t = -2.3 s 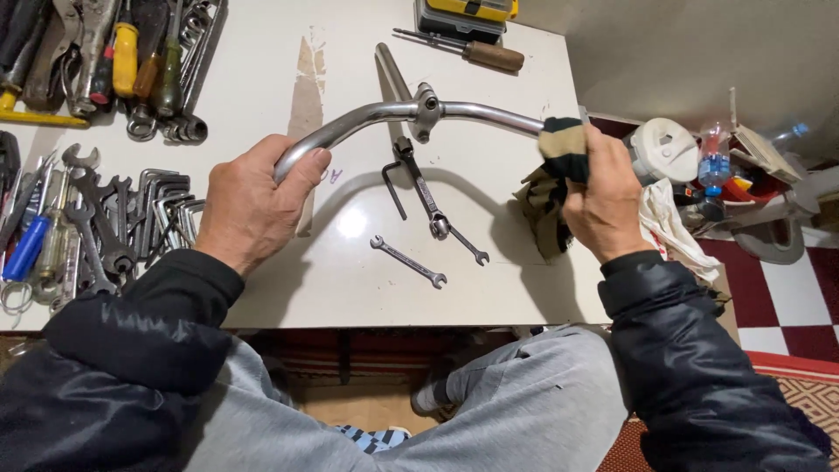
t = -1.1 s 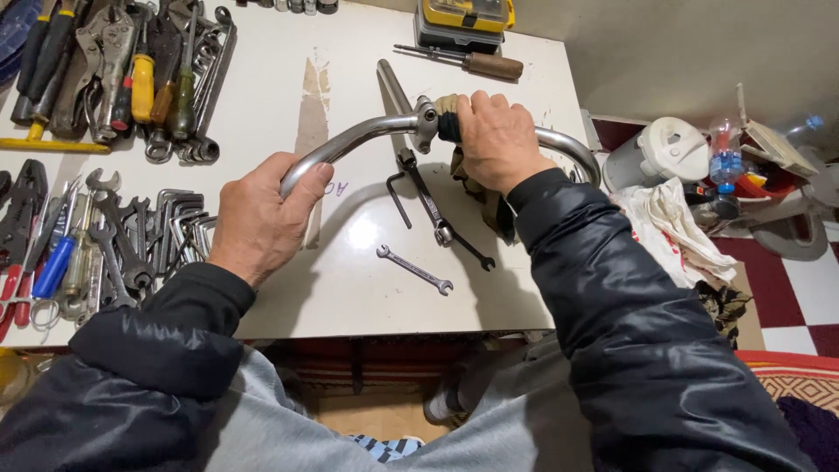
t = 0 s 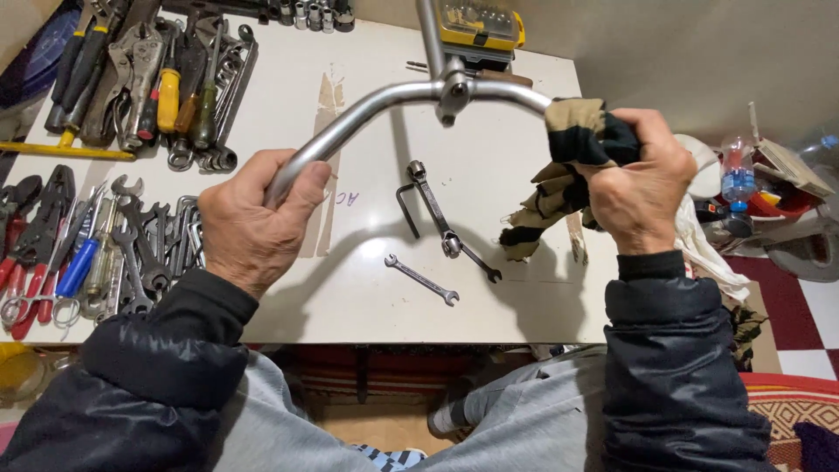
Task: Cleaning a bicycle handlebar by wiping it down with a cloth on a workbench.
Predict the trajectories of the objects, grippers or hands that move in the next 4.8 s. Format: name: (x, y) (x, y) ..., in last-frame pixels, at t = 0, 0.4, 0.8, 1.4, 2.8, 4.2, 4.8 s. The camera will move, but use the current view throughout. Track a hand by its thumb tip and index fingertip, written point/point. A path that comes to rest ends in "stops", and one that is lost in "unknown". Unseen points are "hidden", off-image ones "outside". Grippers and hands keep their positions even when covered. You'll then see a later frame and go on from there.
silver bicycle handlebar with stem: (454, 90) outside (433, 38) (317, 44) (292, 35) (308, 54) (315, 53)
black and tan cloth: (577, 151) (626, 134) (584, 184) (685, 198) (493, 241) (515, 244) (439, 297)
left hand: (322, 172)/(313, 168) (435, 191)/(422, 152) outside/(461, 2) outside/(309, 3) outside (268, 14)/(324, 21) (274, 22)/(342, 36)
right hand: (572, 141)/(602, 120) (641, 112)/(677, 112) (591, 180)/(641, 159) (758, 179)/(767, 162) (486, 249)/(495, 254) (554, 217)/(521, 183) (455, 312)/(436, 290)

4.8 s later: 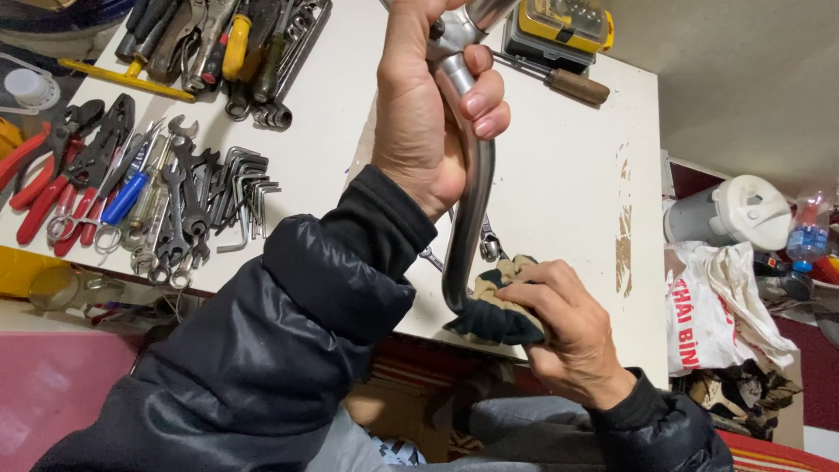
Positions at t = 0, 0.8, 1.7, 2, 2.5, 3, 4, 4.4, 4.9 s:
silver bicycle handlebar with stem: (450, 39) (462, 47) (495, 68) (486, 70) (507, 83) (474, 58) (487, 63) (490, 63) (484, 68)
black and tan cloth: (501, 304) (555, 280) (498, 292) (493, 297) (493, 299) (583, 266) (670, 263) (568, 267) (594, 271)
left hand: (424, 2)/(477, 25) (438, 3)/(485, 43) (486, 33)/(515, 64) (477, 32)/(509, 51) (490, 46)/(553, 32) (452, 23)/(510, 13) (461, 26)/(529, 21) (462, 28)/(516, 62) (463, 26)/(508, 78)
right hand: (514, 323)/(501, 297) (589, 275)/(576, 228) (496, 311)/(489, 289) (485, 322)/(492, 283) (503, 308)/(492, 288) (642, 239)/(624, 219) (775, 238)/(764, 231) (560, 306)/(569, 252) (639, 296)/(618, 232)

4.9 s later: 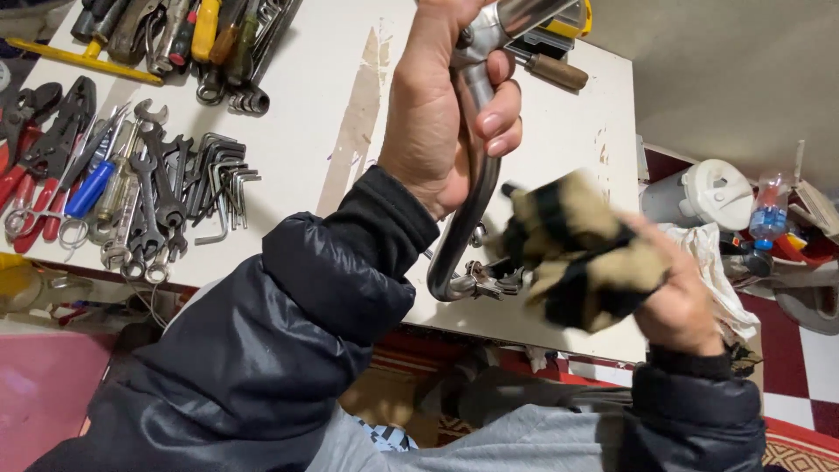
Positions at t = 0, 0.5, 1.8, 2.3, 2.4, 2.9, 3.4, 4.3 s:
silver bicycle handlebar with stem: (475, 42) (469, 45) (473, 53) (480, 58) (480, 58) (477, 53) (476, 58) (494, 68)
black and tan cloth: (579, 256) (474, 308) (471, 310) (462, 309) (460, 309) (471, 305) (473, 307) (463, 297)
left hand: outside/(498, 54) outside/(515, 15) (461, 10)/(510, 19) (471, 9)/(508, 34) (472, 10)/(512, 32) (466, 9)/(515, 23) (465, 11)/(510, 28) (488, 21)/(528, 29)
right hand: (623, 279)/(602, 216) (481, 323)/(482, 291) (478, 323)/(471, 293) (479, 336)/(463, 298) (472, 340)/(464, 290) (484, 324)/(476, 293) (497, 327)/(487, 303) (491, 315)/(477, 290)

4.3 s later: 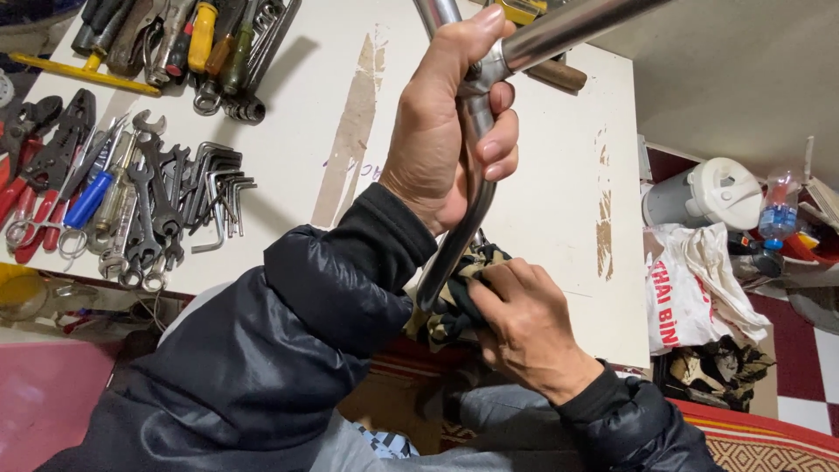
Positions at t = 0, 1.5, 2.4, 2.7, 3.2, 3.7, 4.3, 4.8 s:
silver bicycle handlebar with stem: (482, 72) (471, 63) (484, 75) (469, 65) (471, 69) (470, 70) (496, 88) (485, 84)
black and tan cloth: (459, 299) (488, 304) (464, 293) (481, 309) (462, 302) (469, 312) (457, 305) (462, 314)
left hand: (473, 26)/(515, 34) (451, 24)/(493, 76) (475, 27)/(535, 48) (454, 13)/(528, 40) (456, 12)/(525, 58) (456, 13)/(522, 62) (495, 42)/(539, 72) (475, 34)/(540, 56)
right hand: (487, 316)/(473, 291) (505, 320)/(476, 301) (468, 293)/(449, 294) (504, 328)/(506, 328) (465, 320)/(440, 288) (480, 338)/(466, 326) (465, 323)/(453, 280) (461, 323)/(475, 330)

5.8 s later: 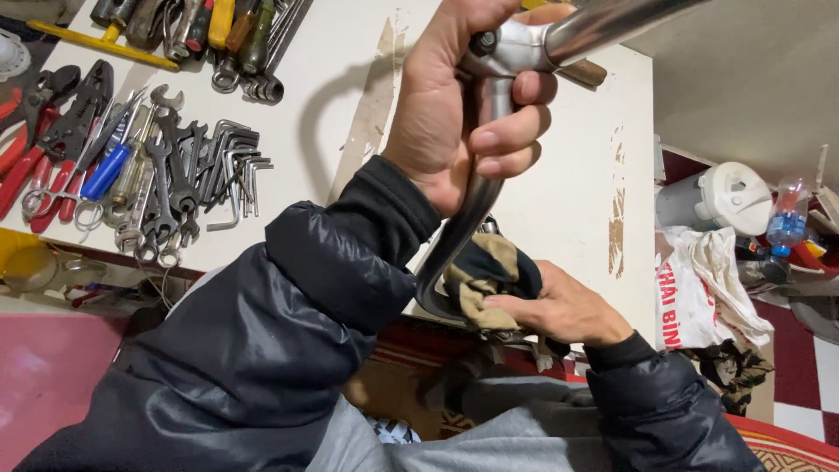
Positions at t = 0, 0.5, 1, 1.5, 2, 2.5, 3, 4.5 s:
silver bicycle handlebar with stem: (502, 50) (490, 43) (483, 38) (491, 42) (506, 56) (503, 52) (509, 58) (458, 29)
black and tan cloth: (490, 278) (497, 288) (510, 256) (489, 303) (499, 270) (466, 293) (468, 296) (520, 274)
left hand: (489, 3)/(561, 45) (471, 1)/(532, 46) outside/(528, 39) (465, 1)/(525, 50) (494, 10)/(547, 65) (485, 10)/(531, 70) (492, 15)/(543, 74) outside/(521, 16)
right hand: (491, 303)/(508, 309) (501, 314)/(487, 294) (519, 278)/(501, 255) (496, 325)/(470, 290) (517, 258)/(508, 244) (465, 306)/(457, 301) (477, 313)/(447, 295) (519, 293)/(503, 257)

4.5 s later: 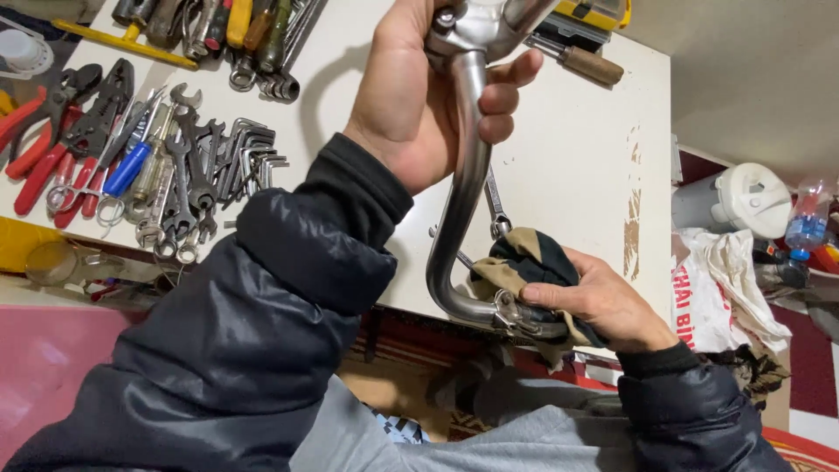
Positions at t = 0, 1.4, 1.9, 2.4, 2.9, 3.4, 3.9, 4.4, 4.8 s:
silver bicycle handlebar with stem: (468, 29) (427, 56) (430, 80) (419, 71) (432, 88) (444, 99) (443, 86) (448, 99) (449, 87)
black and tan cloth: (531, 275) (508, 281) (529, 250) (511, 249) (495, 251) (599, 184) (498, 241) (485, 224) (489, 238)
left hand: outside/(532, 15) outside/(494, 54) (445, 14)/(468, 51) outside/(441, 44) (451, 19)/(453, 57) (472, 42)/(458, 69) (465, 23)/(451, 78) (477, 37)/(459, 83) (475, 29)/(459, 83)
right hand: (529, 295)/(513, 259) (518, 326)/(505, 296) (536, 294)/(541, 237) (521, 287)/(505, 223) (514, 277)/(490, 241) (577, 207)/(611, 160) (510, 293)/(493, 230) (502, 266)/(502, 209) (524, 292)/(498, 212)

